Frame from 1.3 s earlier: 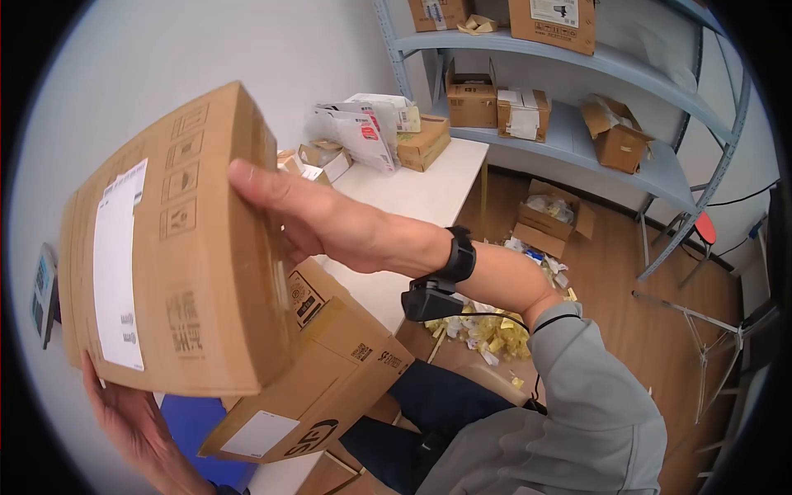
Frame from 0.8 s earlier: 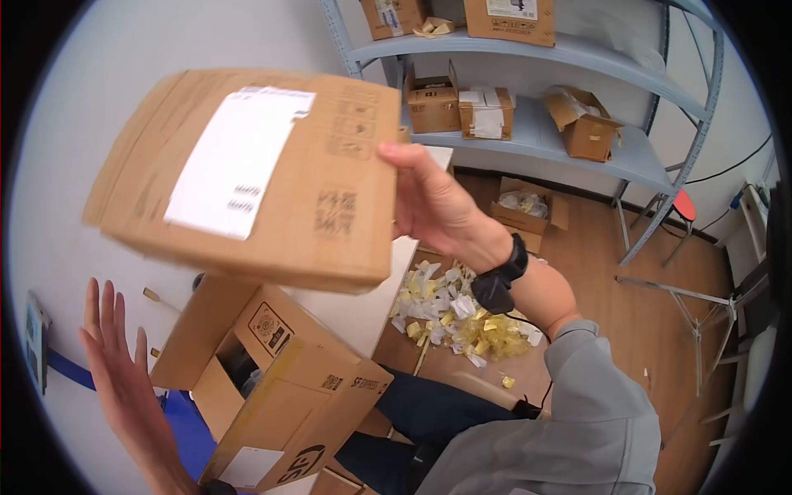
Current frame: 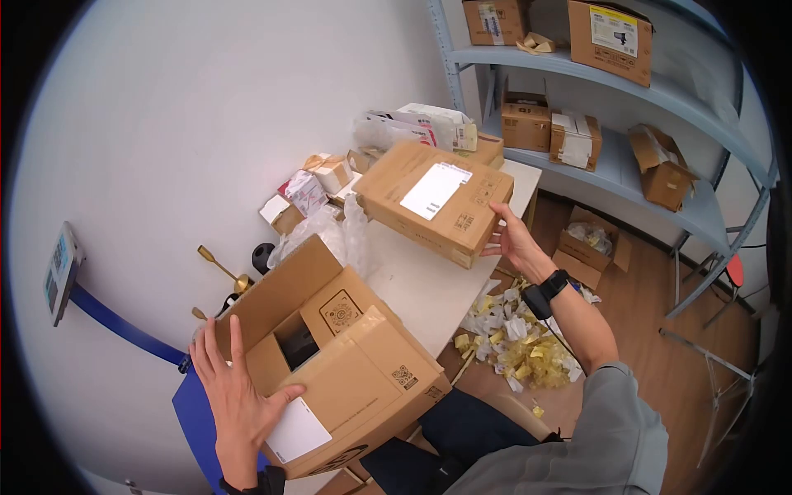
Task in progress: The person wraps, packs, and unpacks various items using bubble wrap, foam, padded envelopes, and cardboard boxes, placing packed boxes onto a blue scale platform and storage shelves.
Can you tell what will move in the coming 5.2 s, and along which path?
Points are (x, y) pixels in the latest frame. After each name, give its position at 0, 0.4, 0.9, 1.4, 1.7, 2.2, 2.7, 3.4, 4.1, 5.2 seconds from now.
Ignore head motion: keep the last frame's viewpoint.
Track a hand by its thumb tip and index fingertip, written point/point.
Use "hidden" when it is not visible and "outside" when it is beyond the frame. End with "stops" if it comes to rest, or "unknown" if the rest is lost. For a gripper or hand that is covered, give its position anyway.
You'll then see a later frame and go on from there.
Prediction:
flat cardboard box with white label: (433, 200) (470, 227) stops
large SF cardboard box: (334, 369) (341, 377) (334, 376) (379, 332) (455, 184) (427, 181) (417, 188) (406, 176) stops
translucent plastic bag with white contents: (322, 238) (322, 238) (322, 238) (322, 238) (322, 238) (322, 238) (322, 238) (322, 238) (322, 238) (265, 243)
left hand: (306, 390)/(230, 317) (305, 396)/(278, 360) (256, 405)/(257, 387) (266, 403)/(269, 369) (353, 186)/(358, 176) (363, 156)/(352, 159) (377, 182)/(354, 182) (354, 190)/(314, 175) (313, 432)/(305, 425) (315, 431)/(311, 425)
right hand: (493, 202)/(481, 212) (468, 219)/(481, 239) (443, 370)/(434, 355) (512, 355)/(500, 316) (551, 192)/(545, 183) (494, 162)/(501, 155) (489, 171)/(495, 164) (518, 270)/(515, 260) (373, 303)/(355, 278) (295, 267)/(286, 263)

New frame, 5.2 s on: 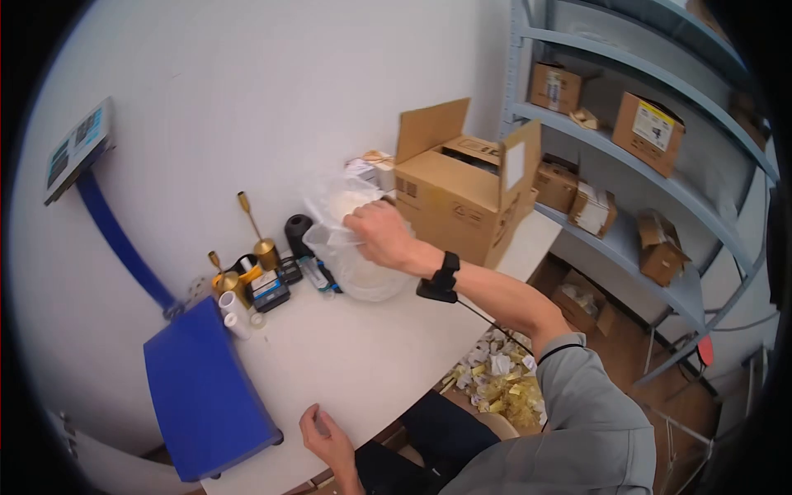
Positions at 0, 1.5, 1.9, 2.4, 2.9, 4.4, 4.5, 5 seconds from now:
translucent plastic bag with white contents: (344, 205) hidden (683, 258) (695, 219) hidden (701, 156) (696, 159) (690, 164)

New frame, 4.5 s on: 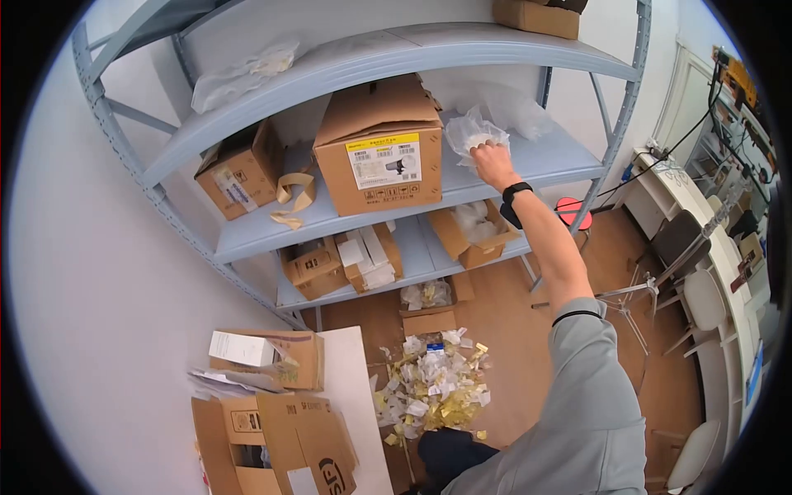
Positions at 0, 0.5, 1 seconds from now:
translucent plastic bag with white contents: (475, 135) (462, 126) (466, 119)
left hand: (296, 447)/(292, 439) (297, 434)/(285, 426) (343, 431)/(323, 419)
right hand: (480, 161)/(477, 157) (458, 147)/(458, 142) (459, 303)/(448, 302)

